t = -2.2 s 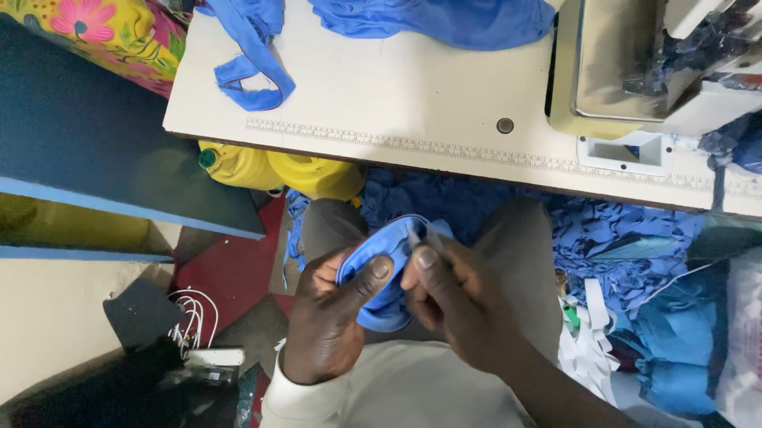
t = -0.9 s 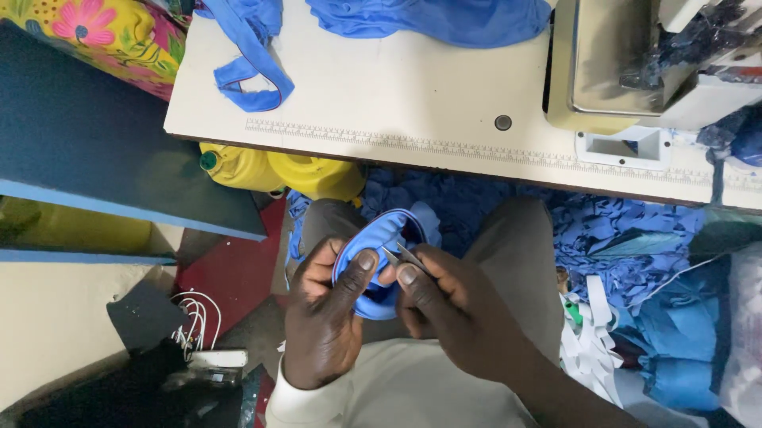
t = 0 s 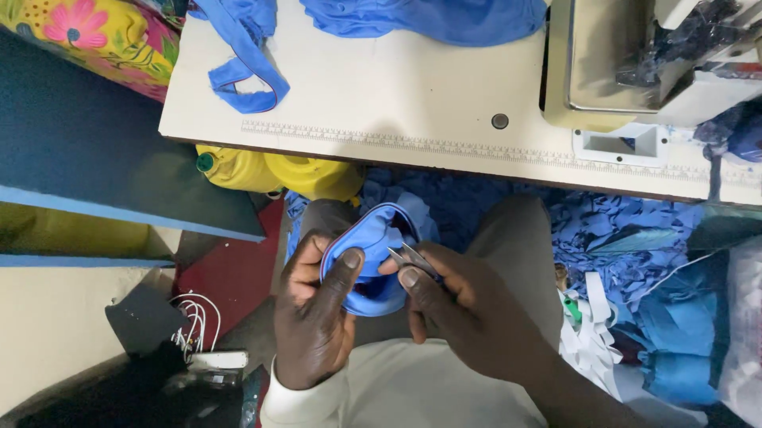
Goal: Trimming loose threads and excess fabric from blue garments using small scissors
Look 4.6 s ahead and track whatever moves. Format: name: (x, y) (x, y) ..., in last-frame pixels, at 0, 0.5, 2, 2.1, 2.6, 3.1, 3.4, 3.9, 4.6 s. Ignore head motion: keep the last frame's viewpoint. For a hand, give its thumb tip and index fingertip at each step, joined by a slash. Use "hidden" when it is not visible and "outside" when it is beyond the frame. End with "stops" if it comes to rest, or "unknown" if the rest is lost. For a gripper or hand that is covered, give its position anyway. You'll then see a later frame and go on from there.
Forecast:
blue garment piece with red stripe: (376, 257) (375, 256) (384, 260) (384, 259) (387, 261) (387, 262) (384, 261) (375, 273) (377, 267)
small thread snips: (412, 259) (409, 256) (417, 259) (415, 264) (419, 264) (416, 260) (609, 185) (424, 218) (427, 251)
left hand: (351, 254)/(344, 271) (355, 252)/(347, 275) (365, 245)/(382, 245) (367, 246)/(384, 243) (372, 249)/(385, 259) (374, 250)/(383, 270) (346, 243)/(357, 215) (341, 236)/(360, 235) (359, 240)/(379, 241)
right hand: (407, 274)/(377, 276) (401, 270)/(376, 279) (417, 273)/(390, 279) (413, 279)/(381, 277) (414, 280)/(382, 278) (412, 275)/(391, 288) (555, 204)/(520, 230) (411, 231)/(413, 245) (426, 265)/(403, 272)

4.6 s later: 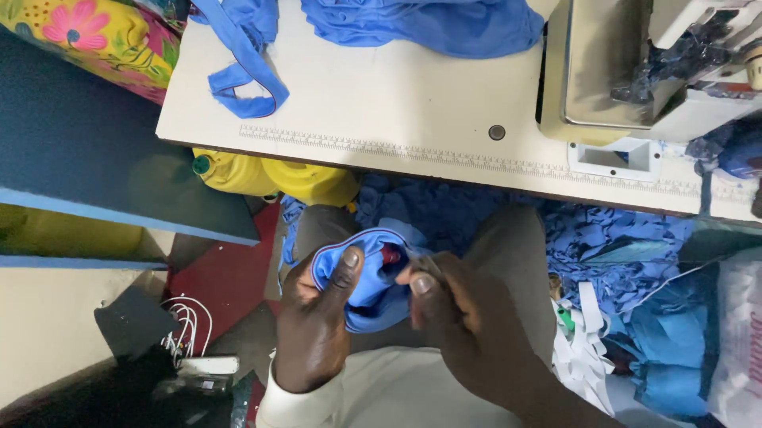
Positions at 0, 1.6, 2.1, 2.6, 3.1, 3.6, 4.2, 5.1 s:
blue garment piece with red stripe: (374, 278) (394, 284) (398, 246) (400, 223) (412, 254) (426, 218) (413, 231) (404, 226)
small thread snips: (424, 264) hidden hidden (390, 195) (381, 207) (406, 183) (383, 192) (386, 191)
black keypad mobile phone: hidden hidden outside outside outside outside (560, 19) outside
right hand: (422, 279)/(399, 284) (472, 258)/(466, 304) (444, 216)/(427, 239) outside outside outside (563, 43)/(535, 24) outside

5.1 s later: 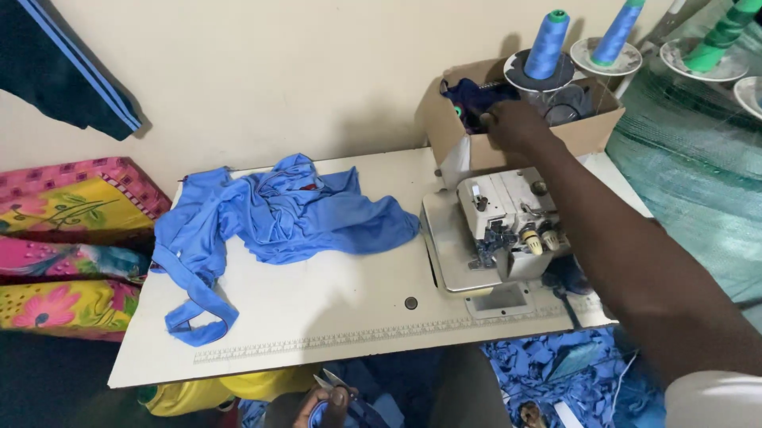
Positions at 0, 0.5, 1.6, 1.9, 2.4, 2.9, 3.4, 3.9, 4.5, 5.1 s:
blue garment piece with red stripe: (357, 413) outside outside outside outside (348, 427) (353, 427) outside outside outside
small thread snips: (335, 384) (330, 385) (400, 357) (391, 357) (387, 387) (375, 420) (374, 421) (376, 421) (378, 399) (366, 425)
left hand: (339, 388)/(345, 404) (333, 384)/(334, 403) (329, 405)/(340, 397) (367, 425)/outside (325, 407)/(336, 420) (332, 412)/(346, 426) (340, 414)/(354, 426) (336, 411)/outside (347, 415)/outside (324, 423)/outside
right hand: (484, 117)/(495, 126) (386, 325)/(381, 330) (379, 376)/(397, 381) (369, 377)/(382, 383) (385, 405)/(378, 406) outside outside outside (375, 412)/outside outside

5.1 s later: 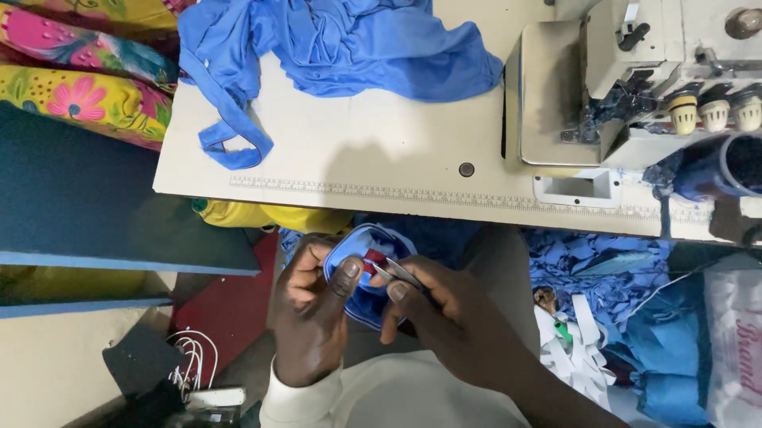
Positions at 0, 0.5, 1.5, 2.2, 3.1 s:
blue garment piece with red stripe: (367, 271) (366, 278) (370, 275) (370, 274) (401, 322)
small thread snips: (401, 275) (399, 277) (401, 257) (402, 270) (384, 254)
left hand: (353, 262)/(347, 275) (356, 266)/(351, 275) (352, 261)/(352, 273) (344, 253)/(341, 268) (390, 261)/(405, 278)
right hand: (394, 287)/(371, 290) (393, 291)/(370, 293) (403, 272)/(382, 281) (391, 278)/(377, 301) (412, 254)/(403, 301)

